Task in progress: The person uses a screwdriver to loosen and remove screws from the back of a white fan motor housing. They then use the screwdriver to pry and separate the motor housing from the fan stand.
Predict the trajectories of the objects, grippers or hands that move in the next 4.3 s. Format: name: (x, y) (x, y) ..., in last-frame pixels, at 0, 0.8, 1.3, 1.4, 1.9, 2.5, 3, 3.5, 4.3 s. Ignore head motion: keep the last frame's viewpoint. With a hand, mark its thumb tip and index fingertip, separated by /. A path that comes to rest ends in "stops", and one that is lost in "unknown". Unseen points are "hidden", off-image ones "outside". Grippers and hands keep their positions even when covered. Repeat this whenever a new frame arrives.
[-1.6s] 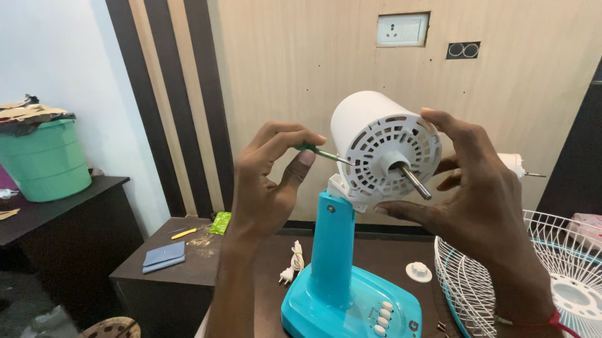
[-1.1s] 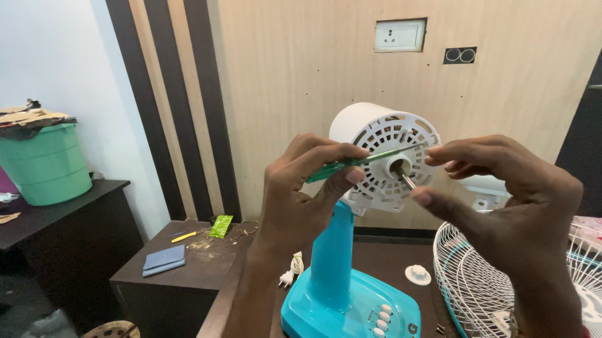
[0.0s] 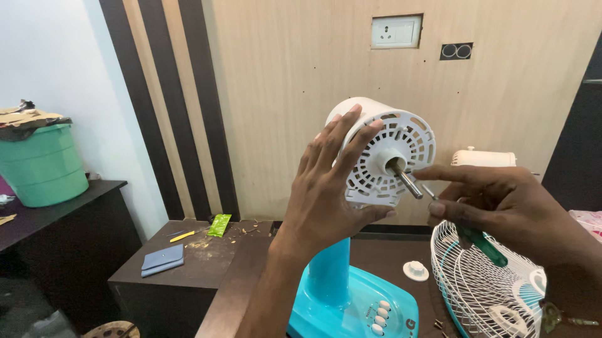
green-handled screwdriver: (463, 226) (429, 239) (428, 244) (429, 247) (423, 251) (416, 249) (416, 248) (425, 246) (408, 241)
left hand: (390, 220)/(375, 122) (392, 210)/(369, 121) (395, 208)/(367, 123) (396, 208)/(367, 123) (396, 209)/(367, 126) (399, 202)/(364, 125) stops
right hand: (443, 205)/(425, 178) (429, 250)/(424, 226) (437, 247)/(440, 231) (434, 251)/(438, 235) (424, 244)/(435, 233) (414, 246)/(434, 224) (416, 251)/(425, 236) (420, 230)/(441, 228) (408, 235)/(427, 221)

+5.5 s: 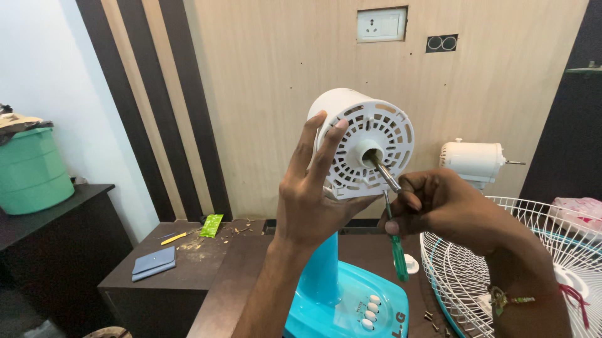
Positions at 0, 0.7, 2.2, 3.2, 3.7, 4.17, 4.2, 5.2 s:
green-handled screwdriver: (395, 238) (400, 238) (398, 235) (408, 243) (401, 240) (403, 232) (407, 234) hidden
left hand: (384, 193)/(341, 122) (382, 190)/(339, 121) (385, 199)/(341, 121) (385, 202)/(340, 121) (382, 194)/(339, 124) (384, 199)/(341, 125) (384, 200)/(341, 125) (383, 206)/(339, 129)
right hand: (390, 224)/(422, 211) (394, 215)/(428, 203) (398, 220)/(424, 213) (400, 223)/(418, 207) (394, 213)/(434, 202) (401, 217)/(434, 210) (404, 219)/(435, 212) (406, 195)/(403, 189)

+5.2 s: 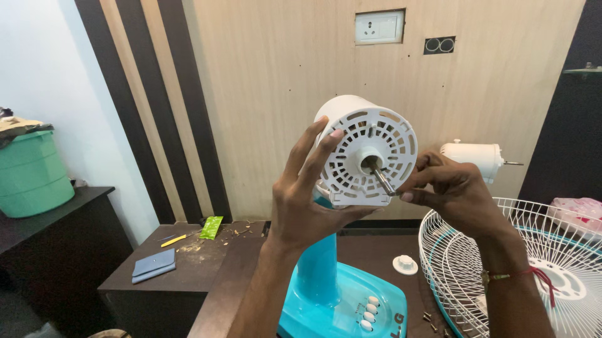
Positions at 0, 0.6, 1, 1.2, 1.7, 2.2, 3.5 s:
right hand: (405, 196)/(402, 190) (388, 196)/(383, 183) (392, 200)/(385, 185) (394, 200)/(388, 182) (399, 187)/(392, 174) (392, 187)/(384, 175) (406, 223)/(407, 205)

